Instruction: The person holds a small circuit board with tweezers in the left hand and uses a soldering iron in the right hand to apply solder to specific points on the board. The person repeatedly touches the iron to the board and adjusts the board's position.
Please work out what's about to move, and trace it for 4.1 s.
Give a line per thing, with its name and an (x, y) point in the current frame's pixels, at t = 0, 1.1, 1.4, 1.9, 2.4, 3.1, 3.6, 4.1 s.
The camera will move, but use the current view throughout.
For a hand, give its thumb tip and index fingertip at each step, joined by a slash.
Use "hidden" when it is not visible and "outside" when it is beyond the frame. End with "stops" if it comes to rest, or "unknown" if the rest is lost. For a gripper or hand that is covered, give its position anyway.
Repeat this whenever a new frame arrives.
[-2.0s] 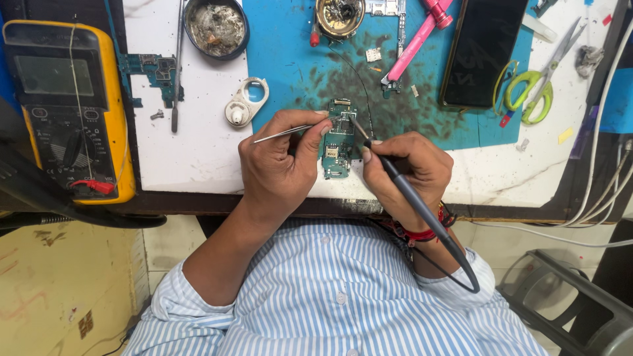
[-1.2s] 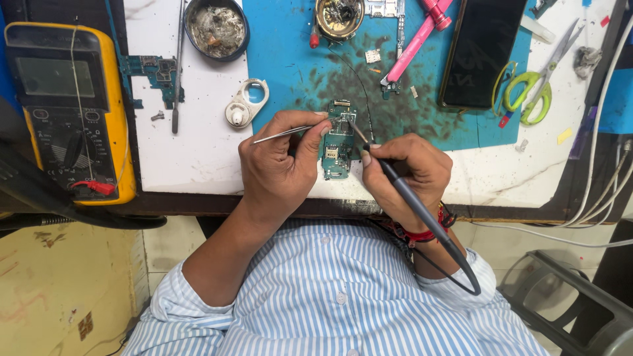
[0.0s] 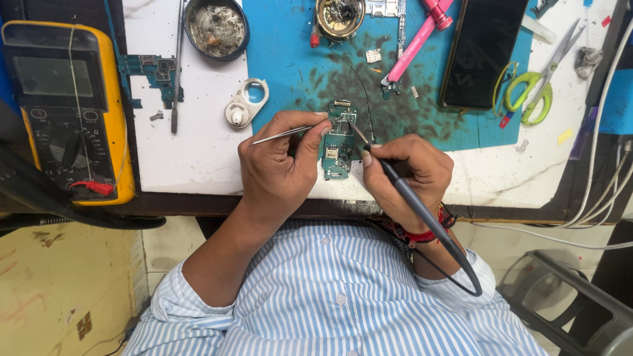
small green circuit board: (338, 140) (339, 128) (346, 132) stops
metal tweezers: (289, 133) (266, 129) stops
soldering iron: (409, 196) (363, 171) (389, 173) (399, 186) stops
left hand: (326, 126)/(318, 119) (305, 121)/(298, 112) (305, 118)/(298, 112) (305, 118)/(300, 116) stops
right hand: (368, 153)/(377, 149) (331, 143)/(350, 109) (352, 149)/(362, 115) (355, 151)/(368, 146) (354, 150)/(366, 145) (355, 149)/(364, 143) (356, 149)/(367, 144) (357, 152)/(370, 147)

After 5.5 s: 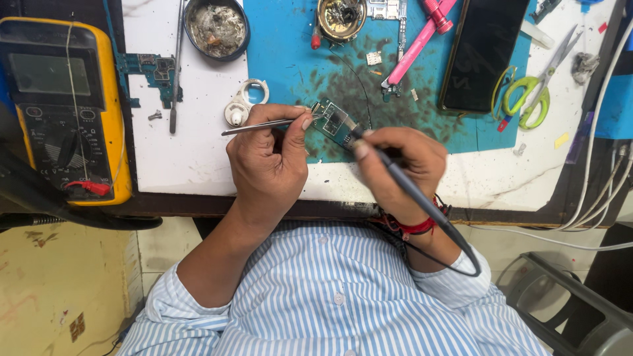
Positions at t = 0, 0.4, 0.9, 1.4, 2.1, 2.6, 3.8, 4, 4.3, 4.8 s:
small green circuit board: (345, 132) (336, 120) (342, 123) (344, 119) (341, 129) (341, 112) (344, 102) stops
metal tweezers: (270, 124) (258, 130) (256, 130) (259, 133) (260, 133) stops
soldering iron: (405, 183) (364, 176) (376, 167) (372, 169) (371, 166) (365, 144) (397, 190) stops
left hand: (306, 115)/(300, 113) (296, 123)/(288, 115) (295, 122)/(286, 114) (298, 126)/(289, 117) (299, 124)/(290, 115) (303, 123)/(292, 115) (301, 125)/(293, 120) stops
right hand: (359, 144)/(369, 133) (342, 140)/(345, 117) (353, 130)/(372, 112) (351, 126)/(368, 115) (357, 117)/(369, 113) (353, 94)/(361, 87) (354, 158)/(361, 149) stops

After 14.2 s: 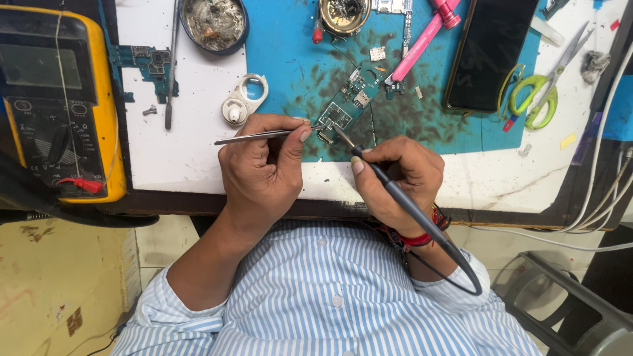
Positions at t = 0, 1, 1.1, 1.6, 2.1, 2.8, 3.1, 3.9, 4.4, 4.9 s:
right hand: (360, 159)/(371, 156) (355, 161)/(366, 158) (357, 158)/(368, 155) (358, 158)/(369, 154) (356, 158)/(367, 153) (355, 161)/(366, 157) (352, 163)/(362, 157) (351, 163)/(361, 155) stops

